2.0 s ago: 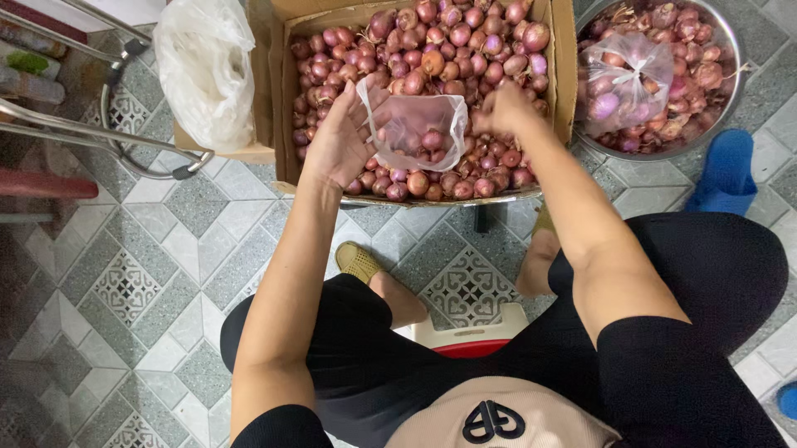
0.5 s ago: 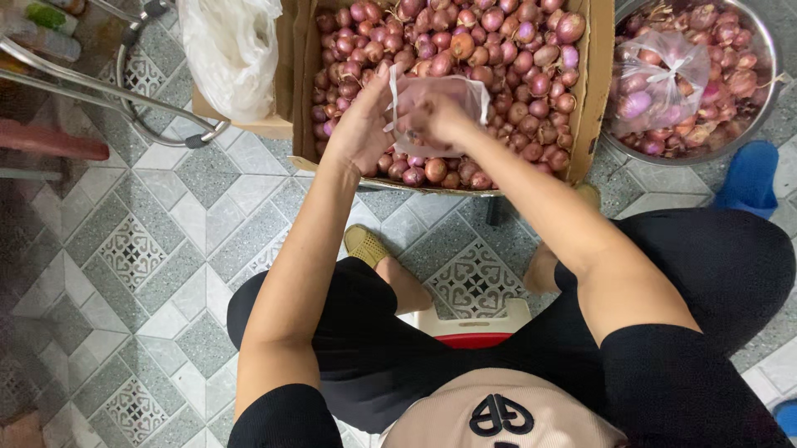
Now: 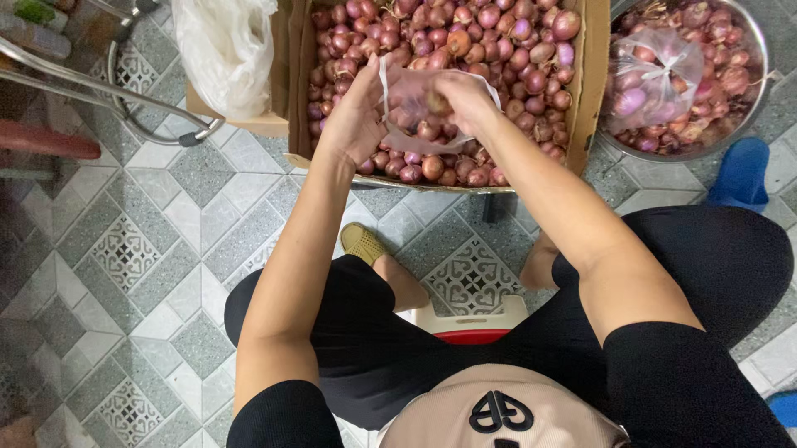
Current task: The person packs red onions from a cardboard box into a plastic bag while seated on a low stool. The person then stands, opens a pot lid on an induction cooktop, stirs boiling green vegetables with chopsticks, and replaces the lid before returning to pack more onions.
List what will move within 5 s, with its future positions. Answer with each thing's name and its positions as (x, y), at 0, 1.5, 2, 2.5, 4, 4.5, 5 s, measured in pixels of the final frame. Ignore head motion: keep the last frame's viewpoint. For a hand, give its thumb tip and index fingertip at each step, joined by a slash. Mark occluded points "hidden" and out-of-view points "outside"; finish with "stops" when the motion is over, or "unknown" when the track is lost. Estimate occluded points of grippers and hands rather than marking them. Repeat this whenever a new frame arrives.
small open clear plastic bag: (431, 115) (411, 152) (411, 152) (411, 152) hidden hidden hidden
left hand: (371, 60)/(395, 55) outside unknown
right hand: (431, 87)/(425, 85) outside/(447, 16) outside unknown

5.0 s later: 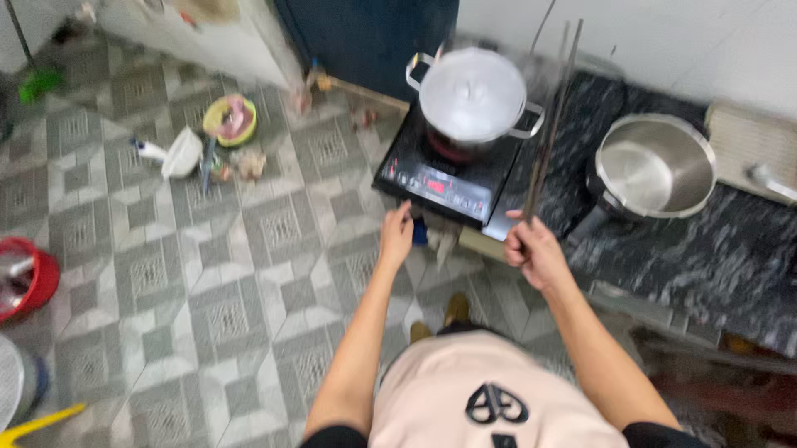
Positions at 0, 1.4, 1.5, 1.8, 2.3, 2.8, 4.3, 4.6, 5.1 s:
long dark cooking chopsticks: (552, 131) (537, 136) (539, 136) (550, 138) (570, 106) (577, 94) (560, 107) (542, 115) (512, 132)
round aluminium pot lid: (472, 93) (472, 93) (472, 93) (472, 93) (472, 93) (472, 92) (510, 30) (505, 34) (485, 37)
left hand: (410, 220)/(410, 199) (399, 200)/(414, 180) (399, 200)/(415, 180) (412, 199)/(417, 176) (489, 201)/(492, 183) (506, 206)/(507, 188) (589, 172)/(591, 149) (571, 184)/(577, 167) (538, 202)/(548, 188)
right hand: (522, 225)/(513, 221) (579, 203)/(573, 221) (588, 196)/(582, 216) (609, 178)/(606, 198) (644, 130)/(654, 144) (645, 102)/(656, 118) (599, 178)/(612, 181) (577, 190)/(593, 196) (542, 210)/(556, 219)

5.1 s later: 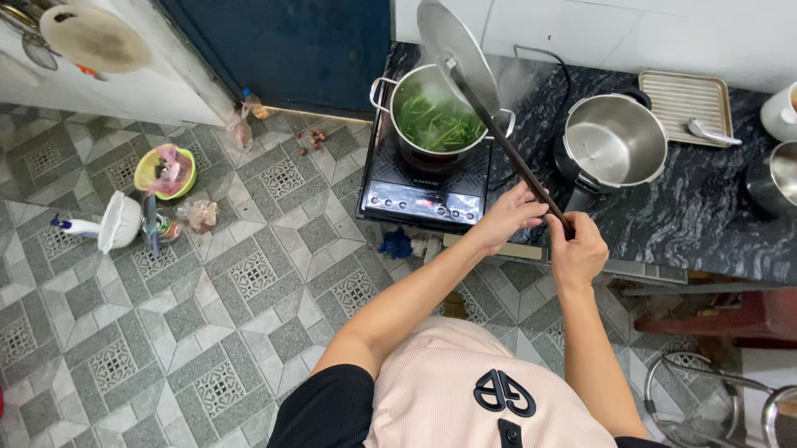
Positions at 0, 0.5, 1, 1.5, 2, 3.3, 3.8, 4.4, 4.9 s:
long dark cooking chopsticks: (511, 149) (494, 162) (480, 172) (595, 224) (698, 310) (698, 284) (716, 347) (592, 177) (548, 183)
round aluminium pot lid: (457, 60) (453, 62) (446, 75) (600, 75) (735, 214) (665, 207) (668, 199) stops
left hand: (543, 207)/(546, 191) (521, 226)/(527, 207) (503, 226)/(509, 211) (594, 258)/(601, 235) (683, 340)/(687, 330) (657, 229)/(649, 228) (634, 220)/(624, 225) (579, 144)/(588, 145) (502, 147)/(515, 145)
right hand: (550, 215)/(564, 221) (527, 233)/(541, 238) (509, 243)/(520, 245) (595, 290)/(611, 268) (682, 374)/(707, 353) (696, 339)/(704, 318) (729, 425)/(737, 406) (674, 257)/(653, 224) (555, 172)/(541, 171)

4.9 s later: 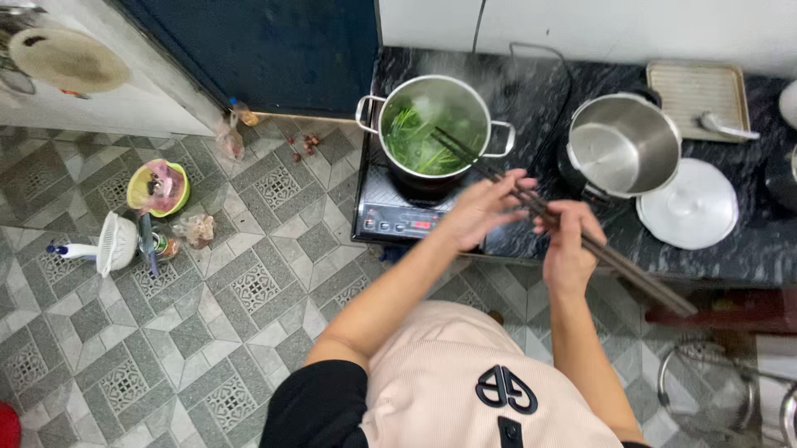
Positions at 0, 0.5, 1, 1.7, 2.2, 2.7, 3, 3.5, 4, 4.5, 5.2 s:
long dark cooking chopsticks: (560, 220) (464, 170) (475, 169) (510, 122) (493, 58) (530, 173) (526, 183) (498, 144) (446, 143) (451, 187) (518, 109)
left hand: (507, 179)/(522, 174) (357, 116)/(344, 101) (358, 105)/(360, 110) (360, 105)/(361, 107) (359, 102)/(360, 105) (359, 104)/(360, 105) (358, 102)/(361, 105) (359, 103)/(362, 108) (359, 103)/(360, 104) (359, 103)/(362, 104) (359, 101)/(361, 112)
right hand: (569, 212)/(553, 209) (441, 158)/(441, 147) (450, 165)/(451, 156) (477, 117)/(480, 110) (478, 60)/(487, 66) (522, 150)/(515, 148) (535, 166)/(523, 162) (480, 130)/(471, 132) (416, 146)/(418, 146) (447, 190)/(437, 180) (490, 94)/(485, 95)

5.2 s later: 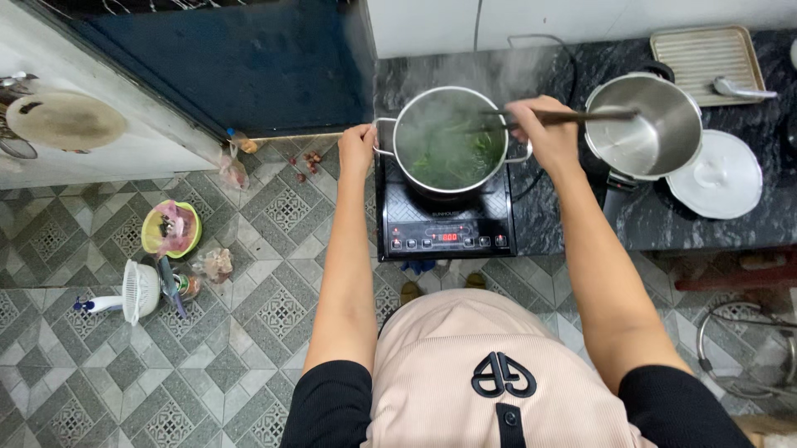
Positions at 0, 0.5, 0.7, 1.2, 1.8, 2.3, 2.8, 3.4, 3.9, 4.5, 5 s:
long dark cooking chopsticks: (548, 118) (587, 107) (574, 99) (478, 191) (575, 174) (574, 150) (558, 156) (548, 166) (529, 166) (545, 183) (540, 180)
right hand: (517, 108)/(511, 108) (539, 114)/(531, 120) (531, 122)/(528, 122) (480, 213)/(477, 204) (531, 163)/(534, 162) (536, 142)/(534, 148) (519, 151)/(517, 157) (510, 156)/(508, 157) (491, 157)/(494, 157) (519, 165)/(517, 165) (513, 162)/(508, 163)

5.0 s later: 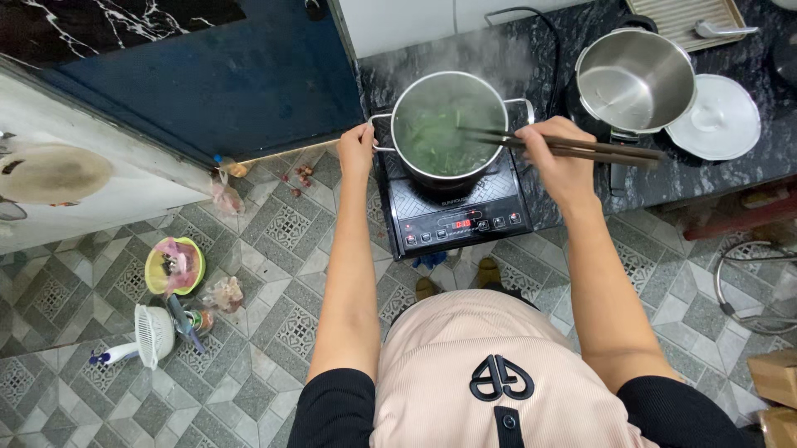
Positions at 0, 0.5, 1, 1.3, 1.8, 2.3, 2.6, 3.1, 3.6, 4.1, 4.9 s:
long dark cooking chopsticks: (558, 146) (508, 155) (514, 153) (522, 152) (561, 142) (510, 147) (539, 133) (504, 146) (540, 134) (499, 154) (623, 170)
left hand: (370, 126)/(375, 130) (370, 124)/(375, 125) (370, 124)/(374, 127) (371, 125)/(375, 127) (371, 126)/(374, 134) (371, 127)/(376, 133) (371, 126)/(376, 129) (371, 127)/(375, 130) (372, 126)/(376, 130) (371, 127)/(376, 131) (363, 134)/(354, 124)
right hand: (526, 133)/(521, 135) (479, 145)/(475, 150) (479, 145)/(477, 152) (485, 142)/(480, 148) (522, 132)/(518, 138) (482, 132)/(479, 135) (510, 122)/(509, 121) (475, 131)/(476, 128) (509, 121)/(510, 125) (471, 142)/(468, 147) (589, 150)/(576, 153)

